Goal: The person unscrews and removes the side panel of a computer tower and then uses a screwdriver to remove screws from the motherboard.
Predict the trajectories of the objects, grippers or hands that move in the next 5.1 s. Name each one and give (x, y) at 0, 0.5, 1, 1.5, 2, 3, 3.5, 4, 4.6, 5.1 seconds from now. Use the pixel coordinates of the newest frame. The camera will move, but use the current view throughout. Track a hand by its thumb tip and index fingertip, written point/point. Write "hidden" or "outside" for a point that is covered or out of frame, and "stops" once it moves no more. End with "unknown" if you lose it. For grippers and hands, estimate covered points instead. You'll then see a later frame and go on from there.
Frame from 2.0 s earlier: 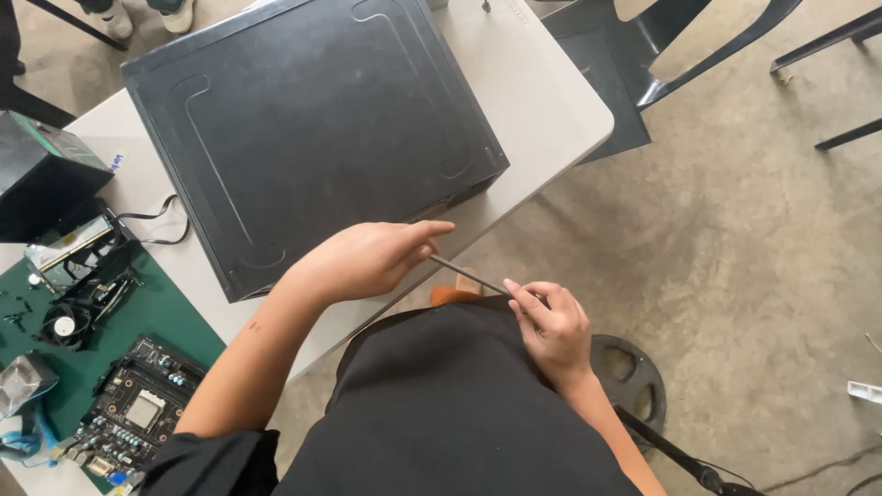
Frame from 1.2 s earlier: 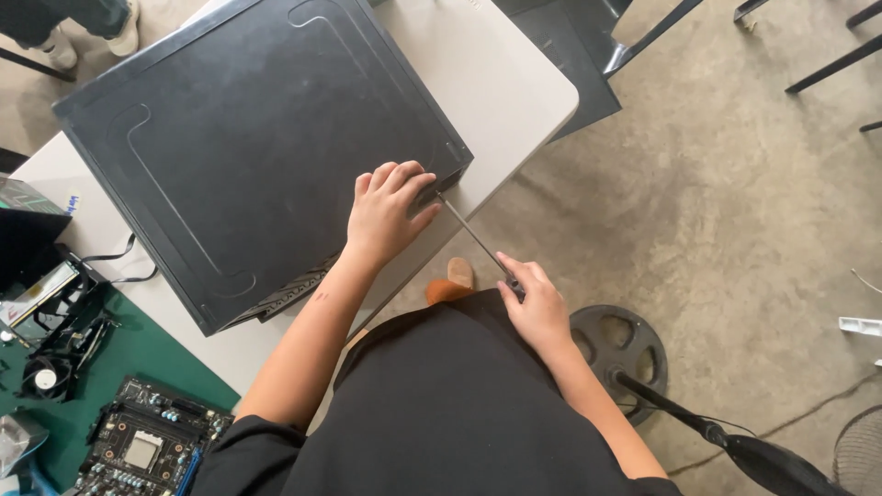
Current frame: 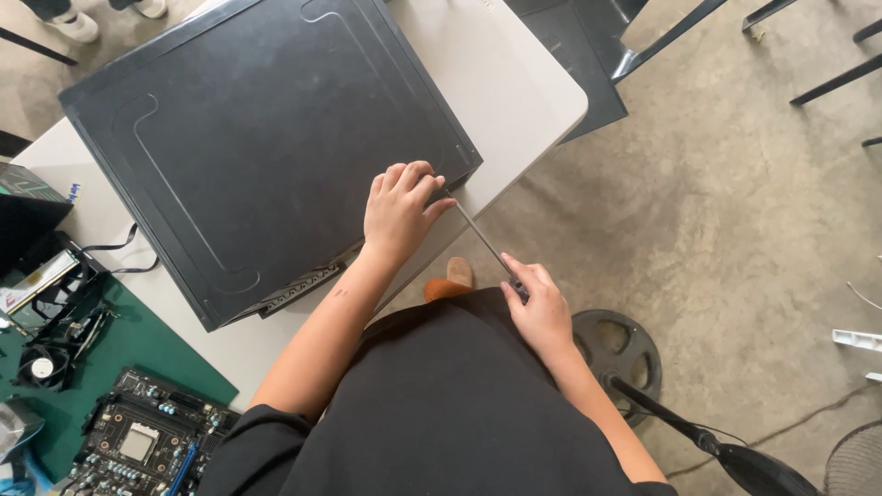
long screwdriver with translucent dark handle: (499, 259) (498, 259) (495, 263) (493, 278) (496, 279) (508, 277) (501, 274) (500, 270) (492, 269) (488, 276)
left hand: (450, 204)/(438, 185) (451, 203)/(438, 185) (449, 201)/(437, 185) (437, 211)/(438, 181) (445, 230)/(462, 213) (461, 216)/(460, 211) (462, 215)/(459, 211) (459, 210)/(459, 208) (421, 208)/(431, 170) (428, 210)/(435, 176)
right hand: (505, 288)/(502, 257) (504, 287)/(503, 257) (498, 290)/(497, 259) (501, 277)/(480, 269) (510, 271)/(490, 282) (545, 335)/(550, 316) (523, 334)/(549, 314) (512, 340)/(545, 298) (499, 315)/(528, 291) (521, 285)/(498, 298)

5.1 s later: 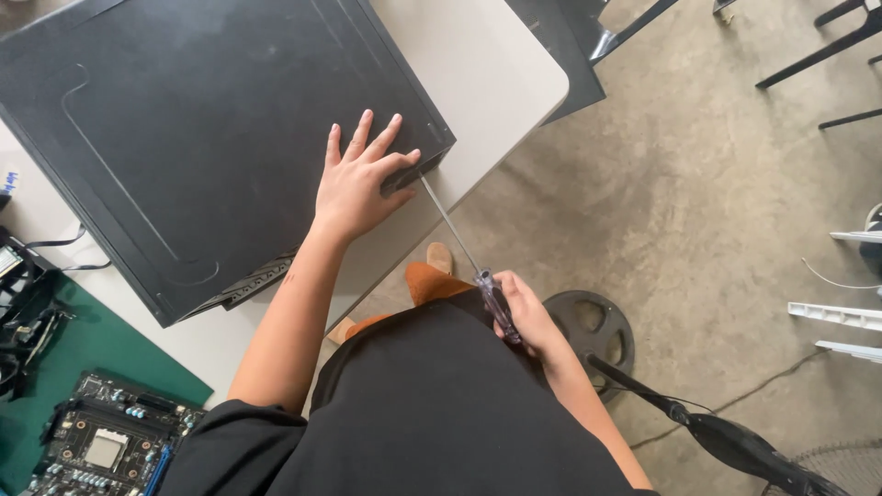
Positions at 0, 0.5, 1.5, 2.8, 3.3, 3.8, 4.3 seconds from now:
long screwdriver with translucent dark handle: (473, 263) (484, 256) (482, 257) (486, 252) (484, 255) stops
right hand: (507, 271)/(482, 285) (522, 265)/(500, 281) (501, 288)/(512, 274) (512, 260)/(490, 275) (496, 286)/(507, 268) (492, 303)/(506, 270) (518, 273)/(500, 276)

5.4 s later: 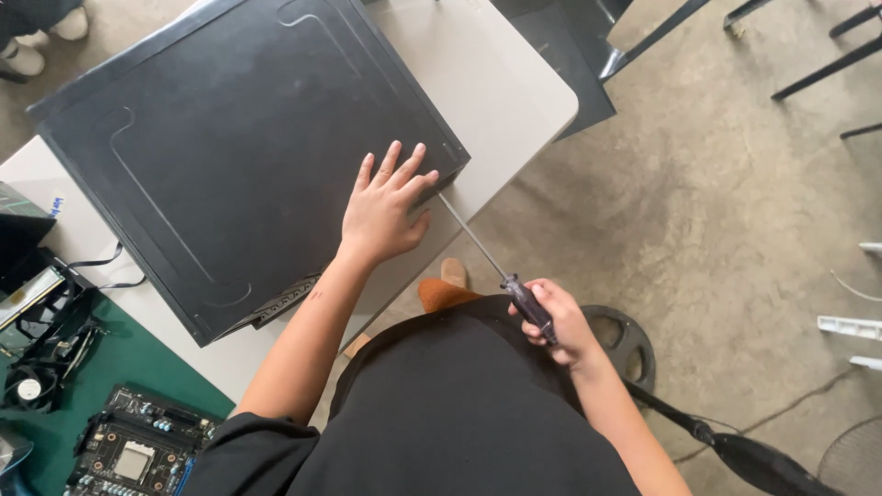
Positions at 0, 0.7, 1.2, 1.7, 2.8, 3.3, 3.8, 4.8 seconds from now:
long screwdriver with translucent dark handle: (500, 273) (486, 275) (505, 258) (495, 266) (489, 273) (513, 268) (580, 189) (484, 154)
left hand: (426, 217)/(435, 178) (421, 217)/(432, 173) (419, 217)/(430, 176) (417, 216)/(429, 177) (416, 217)/(430, 178) (422, 197)/(428, 166) (406, 191)/(424, 157) (307, 269)/(307, 223)
right hand: (537, 286)/(526, 288) (513, 282)/(492, 307) (527, 294)/(540, 275) (539, 270)/(514, 291) (521, 286)/(501, 305) (532, 303)/(535, 283) (583, 229)/(585, 218) (499, 188)/(494, 158)

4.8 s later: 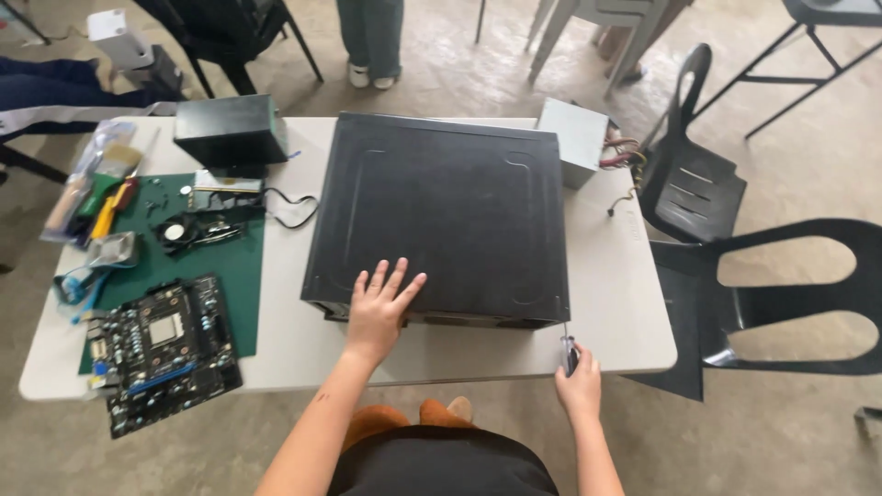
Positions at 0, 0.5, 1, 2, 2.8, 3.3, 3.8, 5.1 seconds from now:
long screwdriver with translucent dark handle: (568, 335) (559, 340) (570, 332) hidden hidden (594, 302) stops
black computer tower case: (444, 220) (444, 220) (444, 220) (451, 244) (484, 282) (474, 239) (434, 238) (280, 273)
left hand: (391, 304)/(423, 277) (405, 318)/(419, 297) (350, 325)/(349, 276) (356, 317)/(334, 285) (375, 371)/(354, 335) (404, 349)/(389, 334) (411, 336)/(396, 306) (116, 427)/(119, 336)
right hand: (562, 367)/(574, 343) (538, 357)/(565, 329) (558, 348)/(575, 330) (552, 320)/(558, 322) (642, 345)/(644, 325) (615, 361)/(610, 285) (489, 388)/(512, 309) (440, 311)/(457, 294)

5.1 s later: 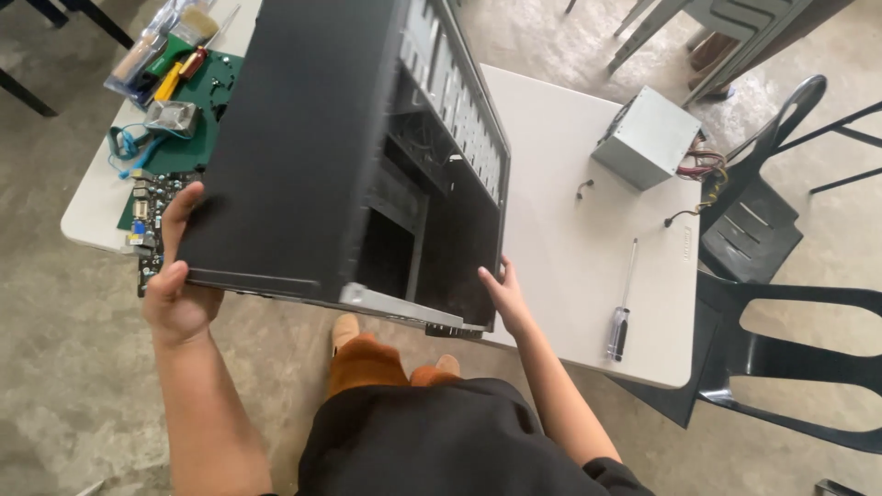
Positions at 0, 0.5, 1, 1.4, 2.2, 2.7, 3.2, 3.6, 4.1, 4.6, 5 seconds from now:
black computer tower case: (365, 172) (411, 196) (469, 217) (468, 224) (496, 233) (494, 231) (489, 235) (475, 232) (464, 220) (466, 218) (471, 209)
left hand: (183, 272)/(198, 189) (217, 248)/(247, 211) (316, 234)/(332, 224) (319, 242)/(338, 235) (199, 244)/(193, 220) (214, 231)/(214, 208) (213, 232)/(215, 206) (265, 218)/(253, 181) (356, 212)/(342, 170) (358, 206)/(344, 165) (275, 194)/(268, 171)
right hand: (481, 264)/(498, 254) (524, 290)/(538, 277) (579, 300)/(596, 288) (576, 296)/(592, 287) (598, 290)/(606, 296) (595, 292)/(602, 303) (591, 289)/(600, 299) (588, 286)/(595, 311) (585, 287)/(596, 304) (584, 286)/(592, 301) (566, 260)/(599, 248)

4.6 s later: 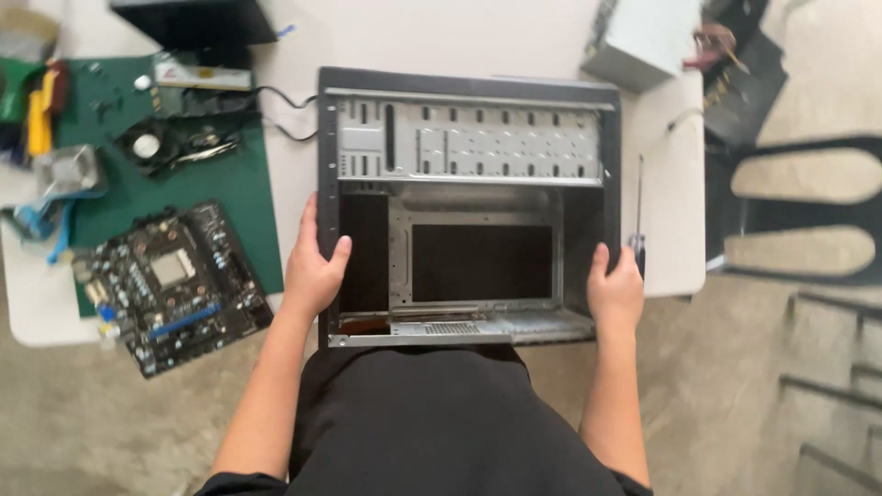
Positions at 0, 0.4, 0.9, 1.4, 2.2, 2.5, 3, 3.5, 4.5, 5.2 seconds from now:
long screwdriver with translucent dark handle: (638, 225) hidden hidden hidden hidden (650, 267) (699, 221) (718, 175) (544, 239) (322, 285)
black computer tower case: (469, 209) (473, 201) (454, 205) (454, 205) (454, 205) (454, 205) (467, 190) (509, 162) (512, 155) (512, 155)
left hand: (347, 238)/(312, 191) (245, 244)/(224, 219) (200, 288)/(179, 245) (212, 291)/(179, 246) (207, 286)/(174, 258) (199, 278)/(165, 252) (348, 240)/(317, 205) (370, 200)/(348, 171) (139, 213)/(143, 200) (121, 76)/(138, 72)
right hand: (606, 245)/(612, 253) (588, 232)/(621, 210) (691, 315)/(690, 306) (644, 306)/(675, 304) (646, 274)/(672, 261) (638, 278)/(646, 268) (651, 257)/(647, 259) (667, 198)/(666, 205) (444, 249)/(461, 241) (240, 326)/(256, 317)

